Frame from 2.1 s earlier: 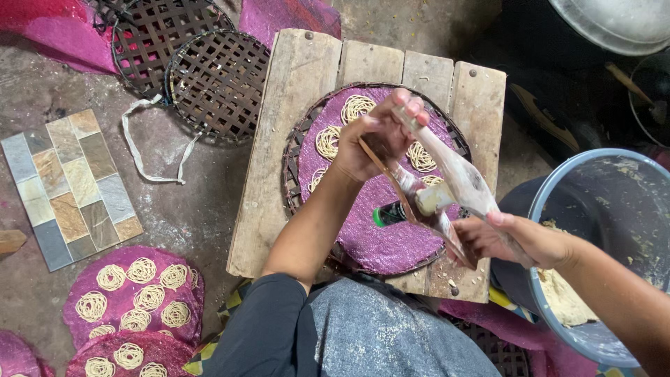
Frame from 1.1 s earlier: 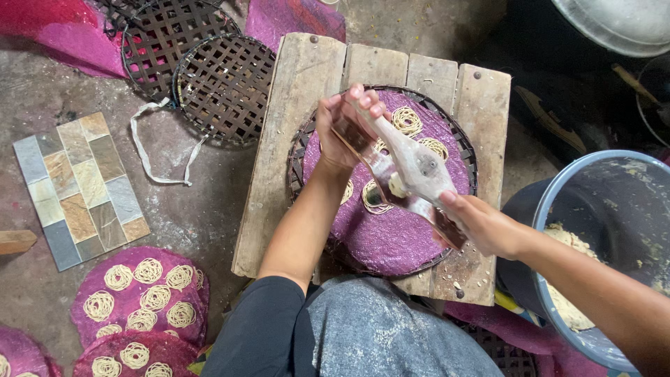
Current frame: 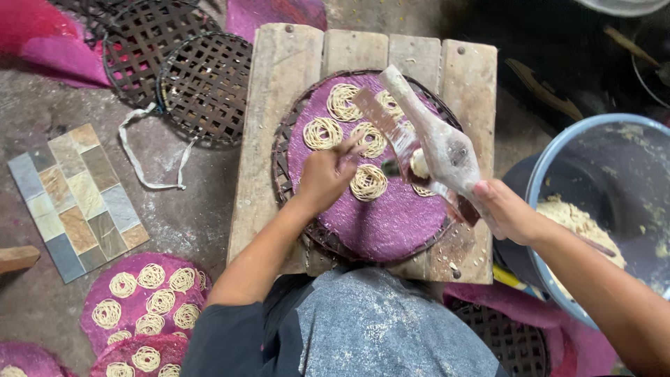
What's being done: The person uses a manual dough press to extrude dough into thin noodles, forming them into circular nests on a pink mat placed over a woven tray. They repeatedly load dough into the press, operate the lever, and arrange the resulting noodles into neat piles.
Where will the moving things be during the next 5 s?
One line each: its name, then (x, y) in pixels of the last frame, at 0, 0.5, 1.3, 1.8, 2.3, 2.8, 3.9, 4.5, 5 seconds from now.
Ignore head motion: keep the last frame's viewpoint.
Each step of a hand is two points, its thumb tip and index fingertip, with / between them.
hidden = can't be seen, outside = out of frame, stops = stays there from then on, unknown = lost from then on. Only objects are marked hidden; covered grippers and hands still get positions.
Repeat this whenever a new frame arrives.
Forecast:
wooden dough press plunger with pale handles: (448, 155) (450, 186) (456, 183) (449, 181) (435, 186) (387, 203) (397, 195) (357, 240) (419, 219)
brown dough press barrel with green nozzle: (410, 162) (419, 195) (426, 193) (421, 185) (406, 194) (364, 213) (371, 204) (331, 241) (399, 211)
left hand: (359, 154)/(368, 134) (368, 104)/(388, 116) (375, 111)/(396, 122) (383, 151)/(394, 163) (330, 143)/(374, 131) (275, 134)/(303, 157) (337, 171)/(355, 182) (365, 235)/(372, 207) (436, 243)/(448, 228)
right hand: (474, 175)/(453, 198) (479, 205)/(470, 236) (484, 205)/(480, 231) (476, 204)/(469, 221) (465, 214)/(453, 235) (411, 216)/(411, 230) (427, 213)/(421, 199) (398, 259)/(378, 245) outside

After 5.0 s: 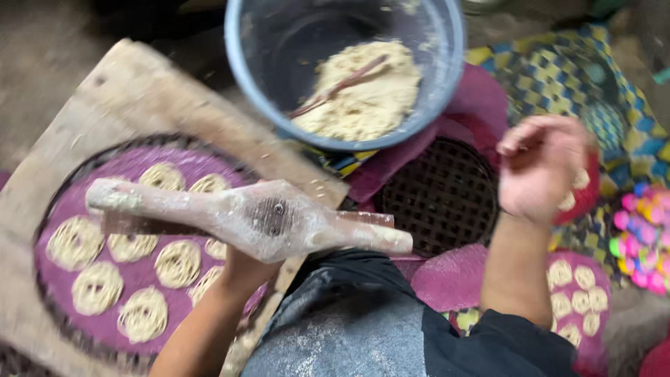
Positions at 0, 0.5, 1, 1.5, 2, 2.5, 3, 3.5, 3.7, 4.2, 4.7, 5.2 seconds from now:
wooden dough press plunger with pale handles: (267, 220) (322, 188) (291, 193) (123, 354) outside (176, 265) (287, 117) (300, 103) (246, 120) (200, 212) (188, 211) (183, 211)
brown dough press barrel with green nozzle: (246, 239) (302, 201) (279, 212) outside outside (174, 298) (274, 147) (282, 128) (238, 152) (202, 249) (183, 249) (185, 246)
round dark woven tray: (155, 251) (155, 251) (155, 251) (155, 251) (155, 251) (155, 251) (221, 222) (219, 208) (198, 220) (164, 244) stops
round shiny pink mat: (466, 110) (463, 112) outside (171, 194) (200, 219) (193, 234) (224, 212) (220, 199) (205, 206) (162, 237) stops
left hand: (300, 215)/(293, 193) (338, 205)/(337, 190) (332, 217)/(322, 176) (170, 352)/(134, 315) outside/(115, 353) (194, 262)/(194, 260) (85, 179)/(74, 168) (90, 166)/(85, 165) (55, 155)/(24, 148) (49, 297)/(91, 285) (59, 298)/(99, 284) (65, 293)/(86, 285)
right hand: (557, 136)/(533, 133) (415, 117)/(420, 119) (449, 78)/(456, 59) (238, 275)/(220, 273) (230, 286)/(218, 283) (237, 243)/(218, 256) (337, 175)/(317, 171) (346, 137)/(317, 149) (305, 138)/(289, 160) (220, 199)/(262, 200) (197, 215)/(224, 197) (192, 209)/(223, 193)

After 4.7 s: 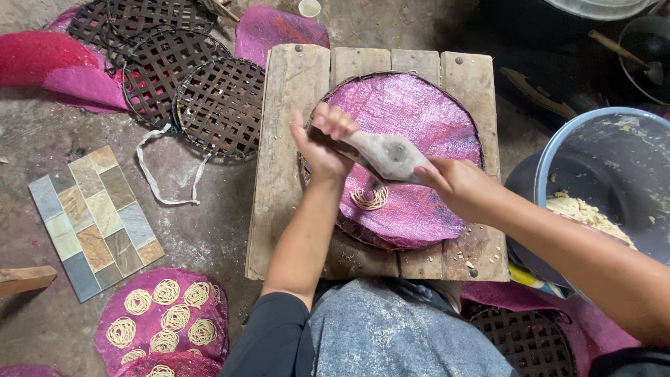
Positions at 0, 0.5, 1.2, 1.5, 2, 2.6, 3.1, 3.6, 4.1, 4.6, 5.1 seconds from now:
wooden dough press plunger with pale handles: (392, 156) (390, 153) (406, 145) (414, 194) (508, 302) (604, 149) stops
brown dough press barrel with green nozzle: (372, 170) (375, 170) (387, 155) (388, 203) (463, 233) (510, 164) (521, 167) (527, 171) (524, 118) (539, 182) (545, 159)
reddish wooden dough spatula: (592, 225) (592, 225) (592, 225) (592, 225) (592, 225) (592, 225) (575, 207) (549, 225) (606, 222) (618, 218) (595, 211)
left hand: (295, 110)/(320, 129) (301, 112)/(320, 123) (352, 177)/(350, 149) (425, 221)/(431, 212) (447, 242)/(474, 240) (517, 193)/(521, 186) (535, 182)/(547, 157) (543, 184)/(552, 157) (537, 126)/(538, 98) (533, 207)/(550, 180) (549, 164)/(566, 133)
right hand: (416, 168)/(418, 176) (415, 161)/(422, 173) (431, 161)/(437, 171) (455, 231)/(460, 204) (559, 311)/(550, 311) (645, 216)/(660, 199) (572, 224)/(569, 229) (535, 224)/(530, 230) (600, 249)/(592, 230) (582, 215)/(581, 215) (560, 220)/(573, 193)

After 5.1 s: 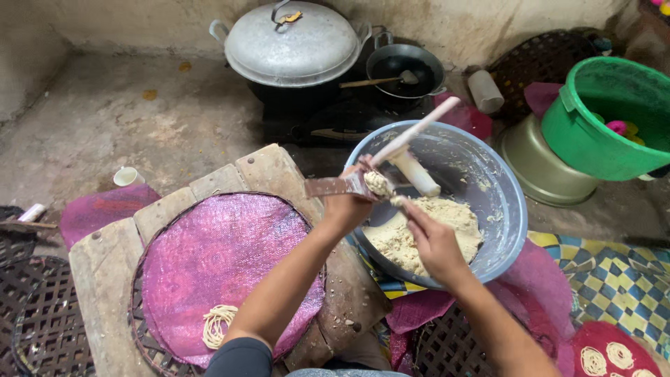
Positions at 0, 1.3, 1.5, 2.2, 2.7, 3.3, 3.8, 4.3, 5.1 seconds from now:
wooden dough press plunger with pale handles: (398, 149) (398, 149) (398, 149) (329, 126) (355, 223) (322, 232) (329, 244) (338, 259) (212, 314)
brown dough press barrel with green nozzle: (372, 185) (358, 206) (360, 199) (330, 154) (328, 246) (330, 274) (277, 241) (337, 229) (276, 299)
round dark woven tray: (228, 287) (228, 287) (228, 287) (228, 287) (228, 287) (228, 287) (228, 287) (261, 264) (238, 274)
round shiny pink mat: (232, 280) (232, 280) (232, 280) (232, 280) (232, 280) (232, 280) (232, 280) (260, 259) (230, 270)
reddish wooden dough spatula: (410, 213) (410, 219) (394, 218) hidden hidden hidden hidden hidden (335, 304)
left hand: (377, 187)/(369, 160) (366, 223)/(367, 191) (364, 212)/(363, 178) (351, 165)/(342, 149) (351, 268)/(347, 242) (339, 296)/(331, 279) (298, 270)/(290, 239) (176, 268)/(163, 262) (146, 306)/(178, 257)
right hand: (411, 224)/(404, 199) (415, 221)/(410, 215) (426, 222)/(416, 215) (414, 203)/(409, 185) (359, 183)/(355, 162) (336, 208)/(329, 180) unknown

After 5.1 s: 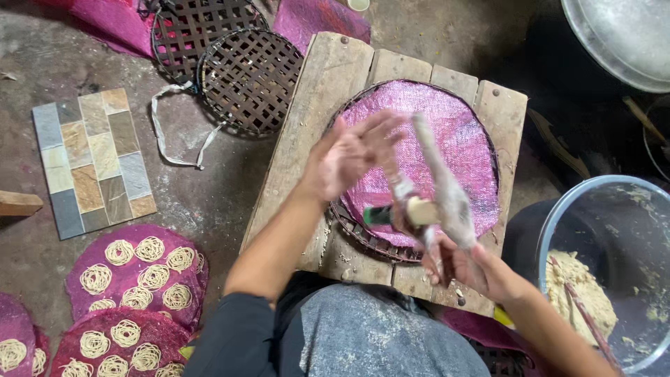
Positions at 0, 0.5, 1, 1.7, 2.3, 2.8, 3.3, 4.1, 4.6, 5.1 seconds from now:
wooden dough press plunger with pale handles: (450, 201) (431, 165) (429, 156) (435, 160) (431, 156) (398, 120) (400, 117) (417, 110) (490, 162) (470, 172)
brown dough press barrel with green nozzle: (403, 212) (398, 180) (399, 169) (404, 169) (397, 161) (373, 133) (377, 133) (394, 114) (453, 154) (435, 170)
round dark woven tray: (410, 173) (410, 173) (410, 173) (410, 173) (410, 173) (410, 173) (410, 173) (410, 173) (402, 175) (416, 186)
round shiny pink mat: (417, 165) (417, 165) (417, 165) (417, 165) (417, 165) (417, 165) (417, 165) (417, 165) (412, 169) (421, 179)
left hand: (351, 131)/(385, 115) (345, 87)/(366, 96) (341, 79)/(364, 89) (375, 108)/(393, 121) (355, 116)/(380, 107) (307, 46)/(338, 61) (312, 47)/(343, 63) (360, 85)/(372, 102) (358, 95)/(357, 87) (343, 170)/(331, 151)
right hand: (477, 249)/(428, 243) (462, 189)/(445, 208) (451, 179)/(449, 211) (458, 181)/(447, 201) (453, 178)/(436, 202) (422, 135)/(424, 173) (425, 131)/(426, 169) (435, 131)/(426, 140) (491, 205)/(449, 188) (488, 208)/(454, 208)

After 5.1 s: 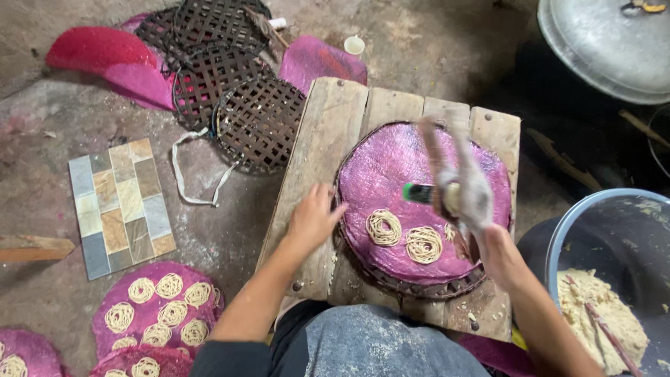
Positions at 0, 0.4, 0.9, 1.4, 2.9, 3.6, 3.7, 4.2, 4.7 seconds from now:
wooden dough press plunger with pale handles: (473, 194) (404, 168) (400, 160) (403, 153) (553, 248) (451, 254) (407, 273) (488, 353) (614, 331)
brown dough press barrel with green nozzle: (440, 194) (386, 185) (385, 174) (386, 169) (517, 242) (433, 229) (381, 263) (422, 307) (516, 259)
round dark woven tray: (421, 210) (426, 209) (426, 209) (426, 209) (413, 190) (420, 190) stops
round shiny pink mat: (425, 203) (428, 202) (428, 202) (428, 202) (410, 186) (418, 186) stops
left hand: (349, 199)/(337, 182) (314, 111)/(339, 129) (314, 112)/(340, 129) (319, 109)/(343, 119) (323, 217)/(319, 194) (362, 262)/(370, 219) (378, 272)/(402, 245) (446, 310)/(445, 305) (511, 259)/(524, 274)
right hand: (495, 228)/(463, 229) (427, 182)/(430, 210) (419, 175)/(427, 181) (425, 167)/(429, 172) (545, 293)/(494, 281) (449, 299)/(448, 261) (419, 316)/(429, 272) outside/(520, 366) (653, 361)/outside

